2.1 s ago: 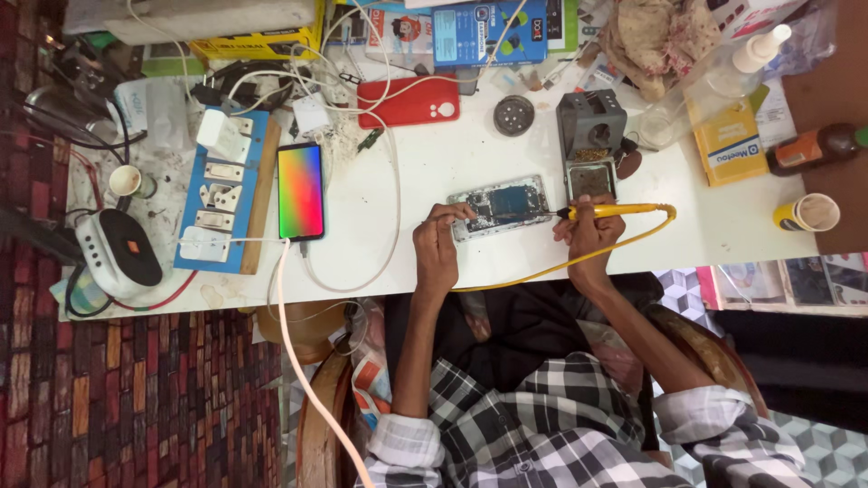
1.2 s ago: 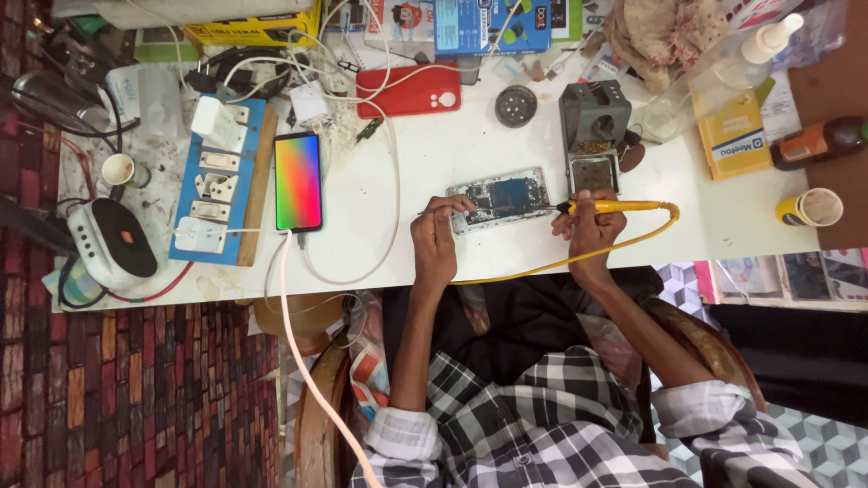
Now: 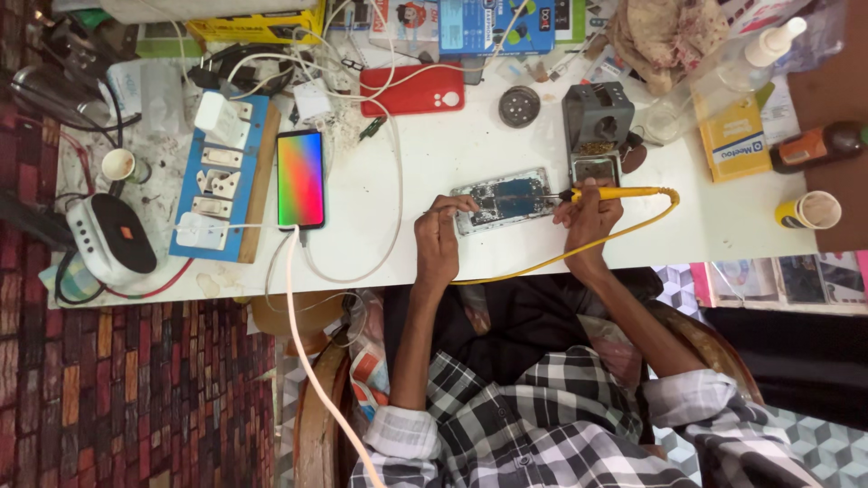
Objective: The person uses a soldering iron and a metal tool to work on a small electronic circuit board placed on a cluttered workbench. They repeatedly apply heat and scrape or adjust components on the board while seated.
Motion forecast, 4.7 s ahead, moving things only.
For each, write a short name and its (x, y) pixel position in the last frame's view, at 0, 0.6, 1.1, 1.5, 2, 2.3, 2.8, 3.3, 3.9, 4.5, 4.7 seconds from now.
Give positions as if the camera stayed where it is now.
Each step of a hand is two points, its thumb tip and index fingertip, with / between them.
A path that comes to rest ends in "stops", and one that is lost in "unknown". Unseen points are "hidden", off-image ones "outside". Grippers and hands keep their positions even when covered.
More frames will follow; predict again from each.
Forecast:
yellow soldering iron: (604, 194) (601, 196) (604, 197) (604, 197) (609, 199) (614, 197) (608, 198) (599, 196) (628, 200) stops
thin metal tweezers: (453, 209) (452, 209) (454, 207) (451, 207) (452, 206) (450, 206) (450, 205) (436, 202) (453, 196) (469, 191) (456, 189)
left hand: (449, 203)/(469, 209) (451, 203)/(469, 211) (448, 199)/(468, 211) (446, 199)/(466, 209) (445, 199)/(467, 208) (445, 198)/(465, 207) (445, 199)/(463, 207) (428, 194)/(448, 199) (496, 192)/(456, 165) (489, 204)/(463, 219) (463, 200)/(456, 206)
right hand: (592, 179)/(581, 191) (590, 180)/(579, 192) (592, 181)/(582, 194) (593, 180)/(584, 192) (596, 183)/(590, 196) (599, 181)/(590, 192) (595, 181)/(585, 196) (582, 182)/(571, 192) (628, 184)/(606, 184) stops

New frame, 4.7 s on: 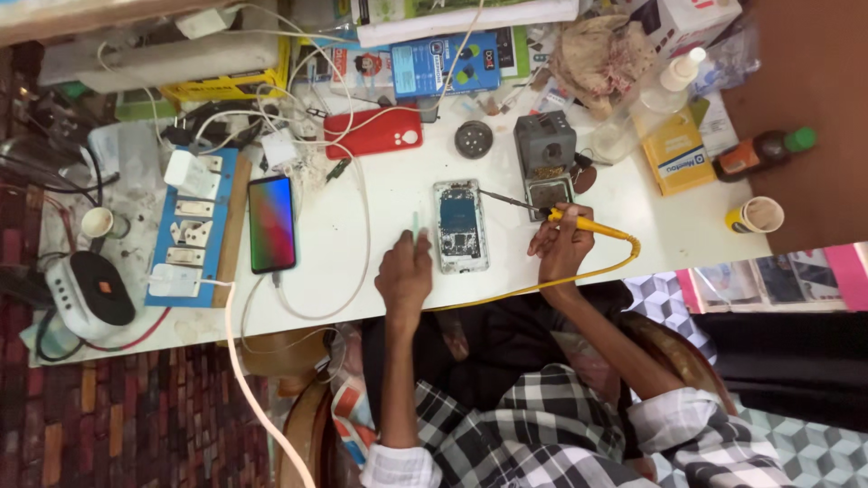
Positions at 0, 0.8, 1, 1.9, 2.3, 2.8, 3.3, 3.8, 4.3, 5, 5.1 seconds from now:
left hand: (423, 237)/(419, 244) (470, 222)/(410, 212) (454, 217)/(410, 213) (414, 215)/(426, 217) (417, 221)/(429, 227) (421, 234)/(435, 240) (398, 213)/(421, 217) (415, 227)/(427, 225) (417, 228)/(434, 229) (421, 229)/(440, 237) (418, 228)/(437, 236)
right hand: (574, 208)/(556, 210) (573, 209)/(553, 214) (572, 209)/(552, 213) (558, 212)/(546, 228) stops

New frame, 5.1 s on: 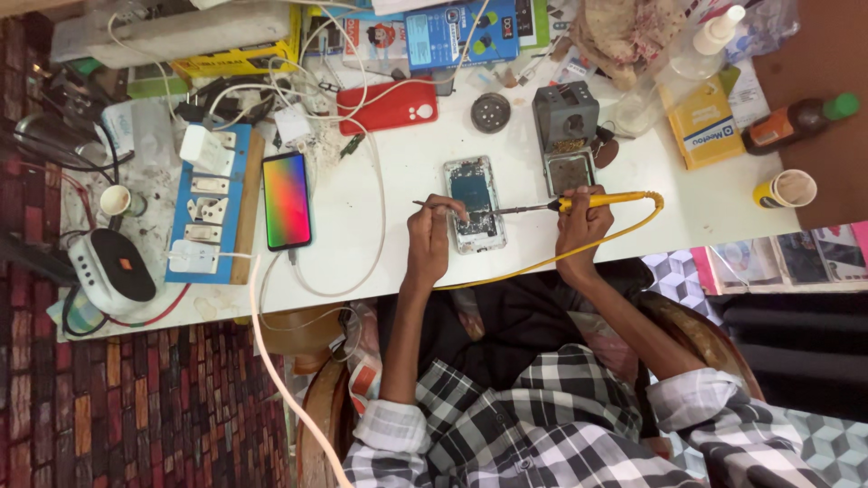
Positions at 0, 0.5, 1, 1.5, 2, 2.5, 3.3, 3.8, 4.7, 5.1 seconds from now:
thin metal tweezers: (443, 207) (446, 214) (443, 214) (444, 218) (434, 210) (439, 214) (437, 221) (436, 221) (439, 221) (429, 220)
left hand: (441, 202)/(460, 210) (446, 207)/(461, 217) (442, 211)/(457, 219) (442, 214)/(456, 222) (432, 208)/(447, 210) (438, 211)/(452, 218) (436, 213)/(452, 222) (436, 213)/(452, 224) (439, 217)/(457, 222) (424, 215)/(440, 219)
right hand: (583, 186)/(569, 201) (587, 184)/(571, 199) (577, 185)/(567, 201) (563, 190)/(565, 198) (561, 191)/(563, 199) (561, 189)/(563, 196) (563, 190)/(565, 202) stops

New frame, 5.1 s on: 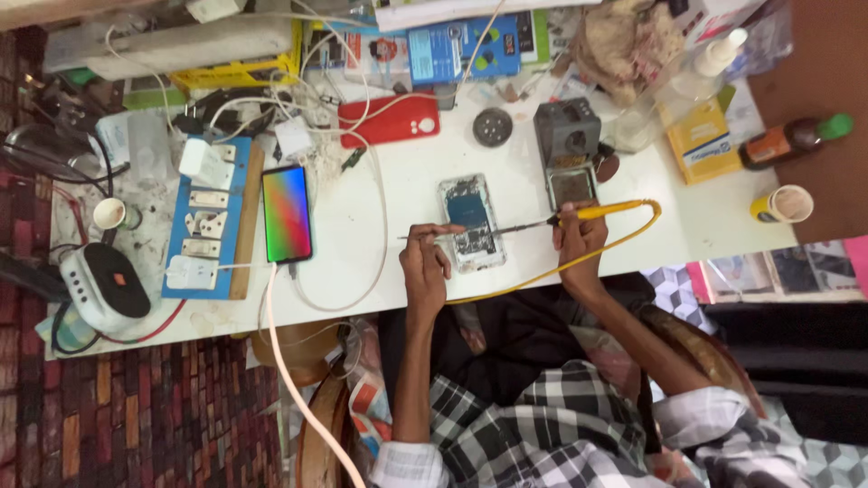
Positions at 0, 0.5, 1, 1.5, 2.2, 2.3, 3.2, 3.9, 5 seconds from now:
thin metal tweezers: (431, 237) (427, 237) (436, 229) (449, 241) (444, 239) (443, 238) (443, 236) (444, 233) (444, 241)
left hand: (427, 233)/(442, 236) (421, 231)/(438, 230) (432, 222)/(449, 229) (446, 236)/(460, 244) (440, 237)/(458, 237) (440, 236)/(457, 235) (440, 232)/(457, 232) (439, 230)/(458, 230) (439, 237)/(454, 240)

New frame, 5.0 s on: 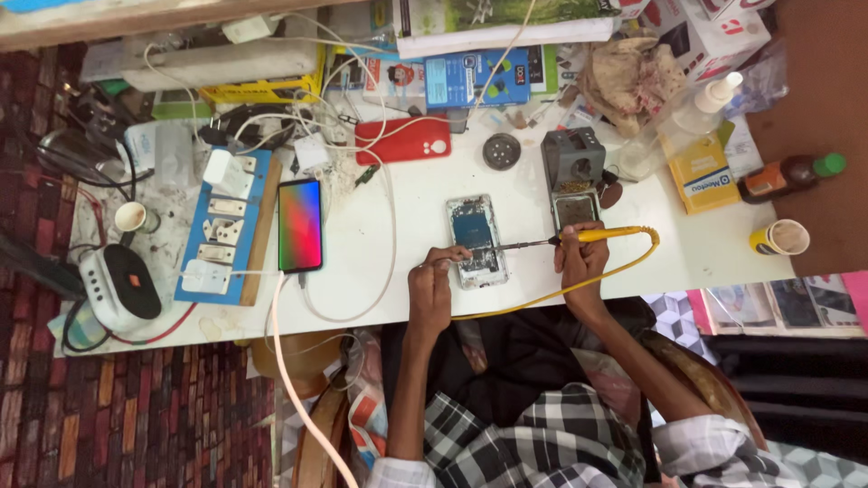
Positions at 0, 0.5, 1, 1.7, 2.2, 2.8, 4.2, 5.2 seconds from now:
left hand: (445, 257)/(459, 261) (451, 256)/(457, 258) (449, 253)/(459, 255) (450, 259)/(459, 258) (449, 258)/(461, 257) (445, 253)/(460, 256) (447, 257)/(459, 261) (429, 246)/(450, 247)

